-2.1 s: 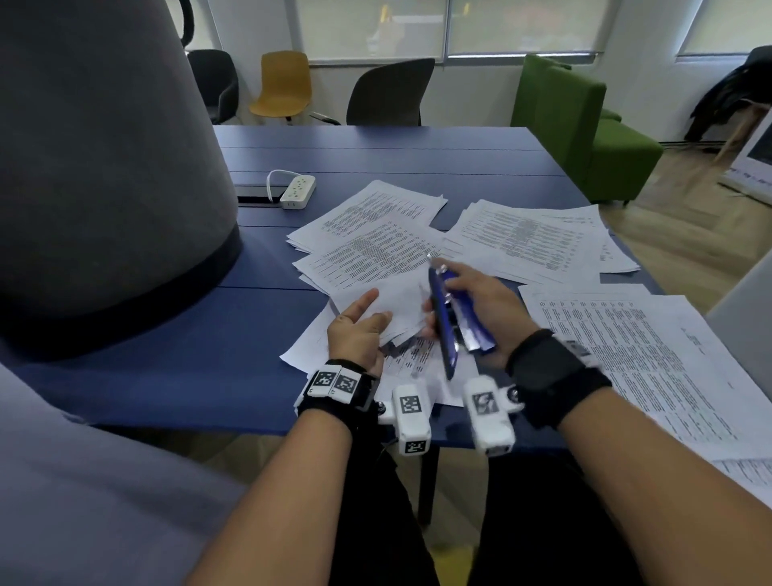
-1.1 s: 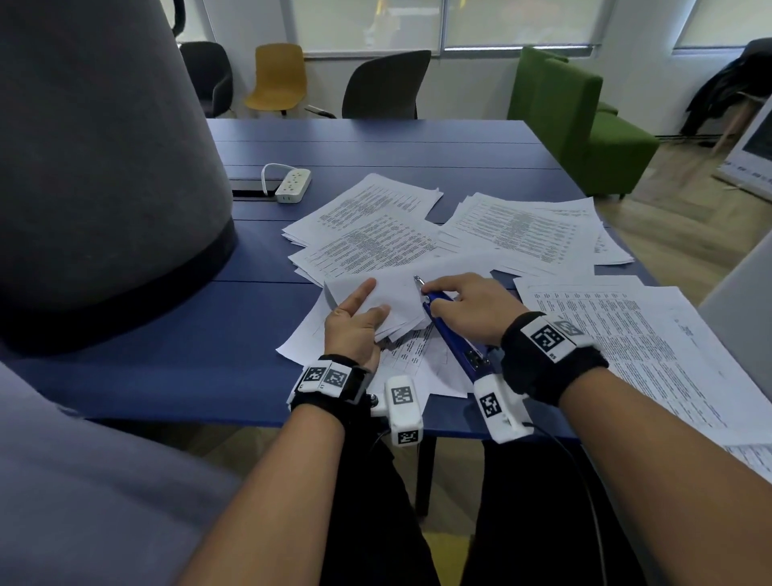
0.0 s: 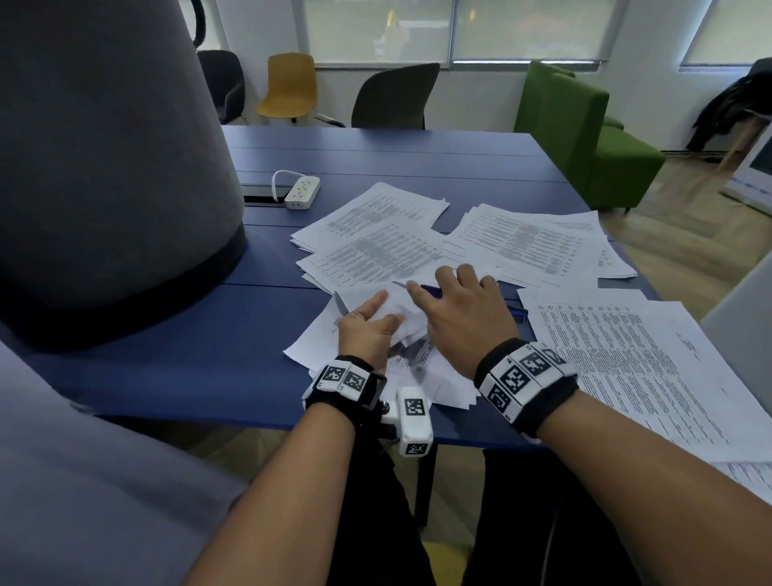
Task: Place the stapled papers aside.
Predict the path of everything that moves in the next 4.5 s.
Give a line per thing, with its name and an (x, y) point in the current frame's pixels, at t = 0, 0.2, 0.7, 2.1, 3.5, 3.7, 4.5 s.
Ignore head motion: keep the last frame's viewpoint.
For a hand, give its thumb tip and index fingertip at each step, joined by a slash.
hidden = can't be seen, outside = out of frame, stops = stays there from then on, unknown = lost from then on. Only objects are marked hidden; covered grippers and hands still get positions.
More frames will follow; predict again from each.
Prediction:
blue stapler: (509, 308) (452, 296) (475, 347) (450, 337) (304, 483) (269, 536) (266, 538)
stack of printed papers: (402, 329) (405, 326) (404, 328) (425, 367) (454, 343) stops
left hand: (400, 321)/(386, 294) (391, 309)/(389, 283) (378, 252)/(357, 262) (390, 280)/(391, 276) (184, 390)/(192, 379) (167, 482)/(179, 469) outside
right hand: (441, 325)/(422, 287) (437, 297)/(438, 269) (462, 301)/(458, 288) (435, 286)/(429, 255) (257, 441)/(232, 390) (221, 495)/(200, 449) (225, 516)/(225, 510)

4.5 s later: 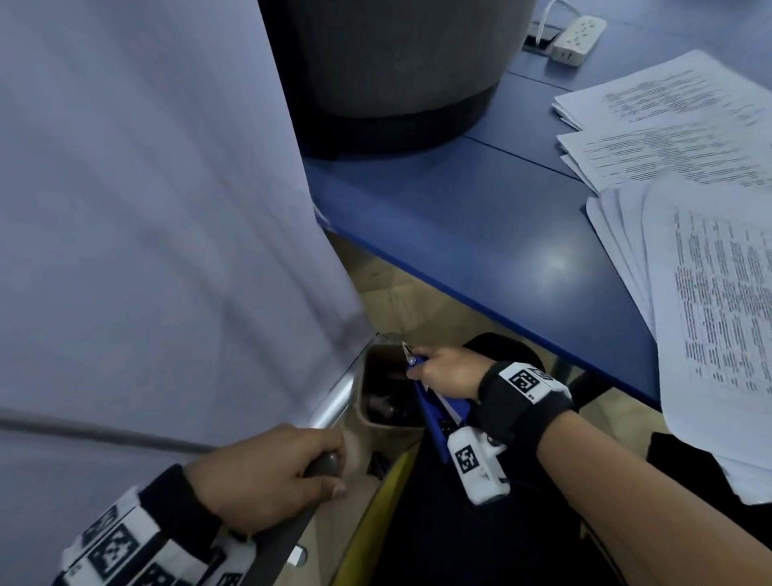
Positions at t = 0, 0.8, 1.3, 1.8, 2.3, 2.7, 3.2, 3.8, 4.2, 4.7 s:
blue stapler: (437, 408) outside outside outside hidden hidden hidden hidden hidden outside
stack of printed papers: (718, 314) (671, 306) (678, 321) (719, 279) outside outside outside outside outside outside
left hand: (353, 488)/(338, 478) (715, 233)/(637, 162) (685, 219)/(675, 96) (752, 168)/(771, 151) outside outside outside unknown
right hand: (409, 372)/(402, 364) outside outside outside outside outside outside outside outside outside

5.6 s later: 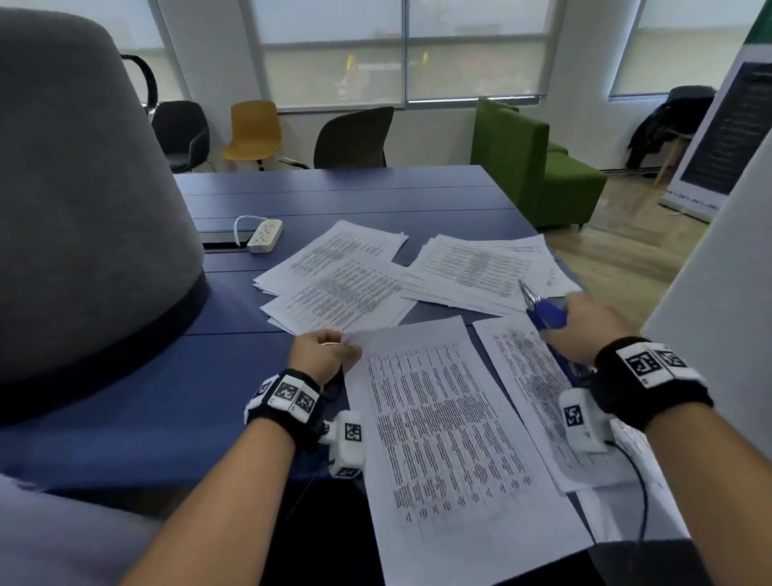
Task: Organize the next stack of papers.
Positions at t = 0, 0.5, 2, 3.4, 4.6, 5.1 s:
blue stapler: (551, 317) (375, 278) (629, 259) (573, 375) (426, 370) (414, 376)
stack of printed papers: (449, 441) (426, 453) (448, 372) (541, 404) (578, 403) (578, 403)
stack of printed papers: (341, 297) (341, 297) (341, 297) (341, 297) (293, 372) (312, 380)
left hand: (363, 355)/(351, 346) (360, 354)/(351, 348) (401, 239)/(408, 239) (481, 359)/(475, 356) (276, 406)/(230, 385) (252, 420)/(242, 382)
right hand: (541, 333)/(561, 321) (358, 273)/(368, 276) (665, 200)/(635, 228) (534, 347)/(555, 363) (407, 350)/(414, 356) (394, 359)/(402, 355)

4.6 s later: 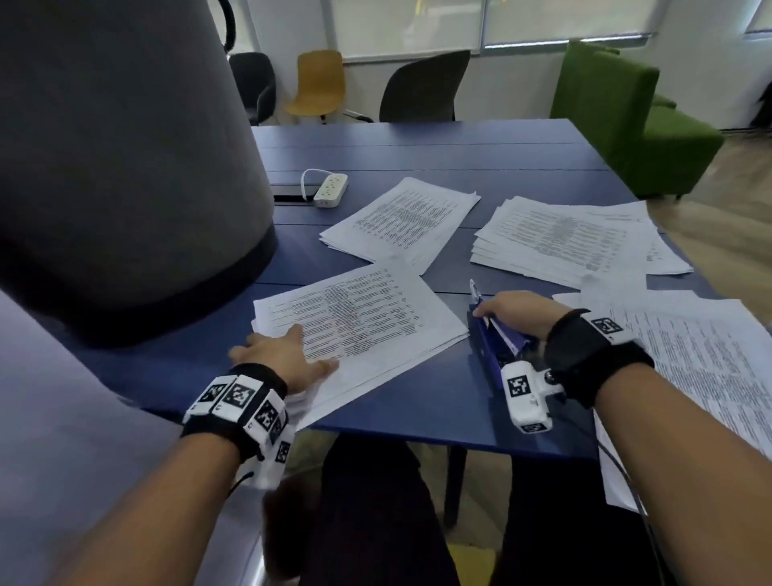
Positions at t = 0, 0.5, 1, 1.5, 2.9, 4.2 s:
blue stapler: (496, 341) (484, 344) (486, 340) (489, 343) (465, 395) (469, 393)
stack of printed papers: (356, 329) (372, 343) (398, 307) (378, 321) (445, 298) (446, 289)
left hand: (340, 359)/(297, 334) (318, 370)/(309, 332) (345, 284)/(329, 238) (331, 337)/(299, 325) (418, 305)/(404, 277) (426, 311)/(408, 279)
right hand: (477, 318)/(482, 325) (463, 325)/(471, 322) (459, 324)/(474, 325) (466, 321)/(477, 327) (448, 360)/(439, 316) (451, 365)/(433, 307)

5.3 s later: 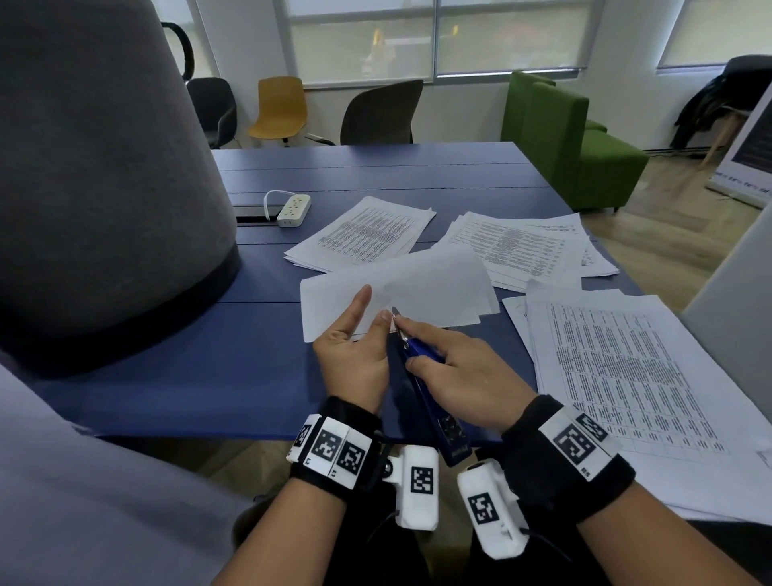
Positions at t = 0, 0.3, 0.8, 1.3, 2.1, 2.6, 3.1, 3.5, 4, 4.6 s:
blue stapler: (432, 389) (431, 392) (430, 382) (439, 384) (439, 379) (430, 324) (444, 308) (450, 317) (433, 388) (427, 390)
left hand: (389, 314)/(369, 288) (393, 317)/(378, 290) (397, 314)/(382, 289) (385, 314)/(374, 282) (391, 310)/(377, 280) (393, 311)/(382, 272) (412, 325)/(408, 279) (395, 305)/(384, 283) (381, 319)/(361, 278) (382, 316)/(379, 289)
right hand: (413, 355)/(394, 308) (411, 350)/(393, 304) (413, 336)/(394, 297) (419, 337)/(408, 327) (420, 322)/(399, 318) (415, 329)/(408, 279) (429, 349)/(426, 275) (431, 319)/(441, 263) (420, 337)/(386, 328) (414, 333)/(386, 318)

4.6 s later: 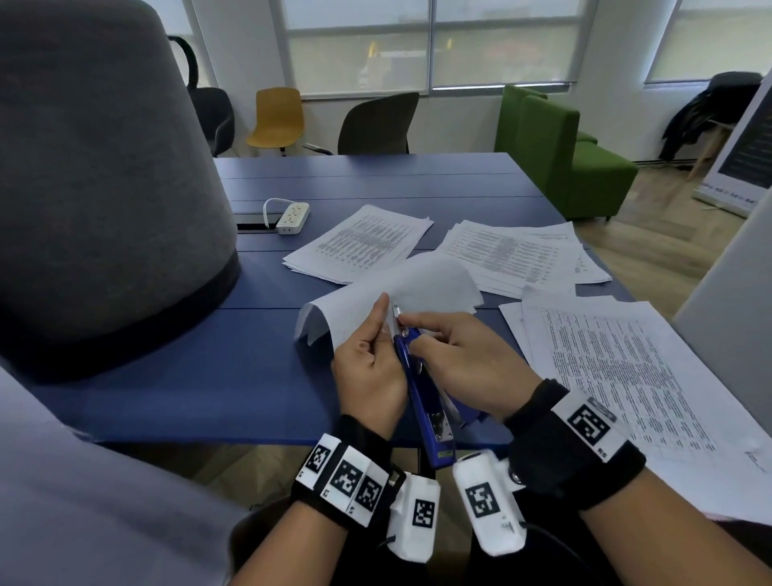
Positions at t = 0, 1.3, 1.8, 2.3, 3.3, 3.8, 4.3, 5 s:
blue stapler: (429, 393) (429, 384) (459, 370) (451, 329) (453, 319) (457, 334) (446, 344) (430, 304)
stack of printed papers: (392, 295) (435, 302) (404, 291) (377, 267) (422, 349) (420, 359) (416, 366) (409, 354)
left hand: (385, 321)/(382, 294) (379, 329)/(374, 305) (370, 320)/(379, 290) (374, 208)/(351, 220) (393, 270)/(397, 235) (393, 274)/(398, 242) (388, 282)/(393, 252) (377, 285)/(375, 258)
right hand: (417, 337)/(389, 322) (426, 338)/(400, 313) (450, 330)/(428, 297) (441, 305)/(423, 263) (421, 290)/(408, 250) (420, 288)/(407, 265) (402, 290)/(394, 273) (405, 295)/(394, 271)

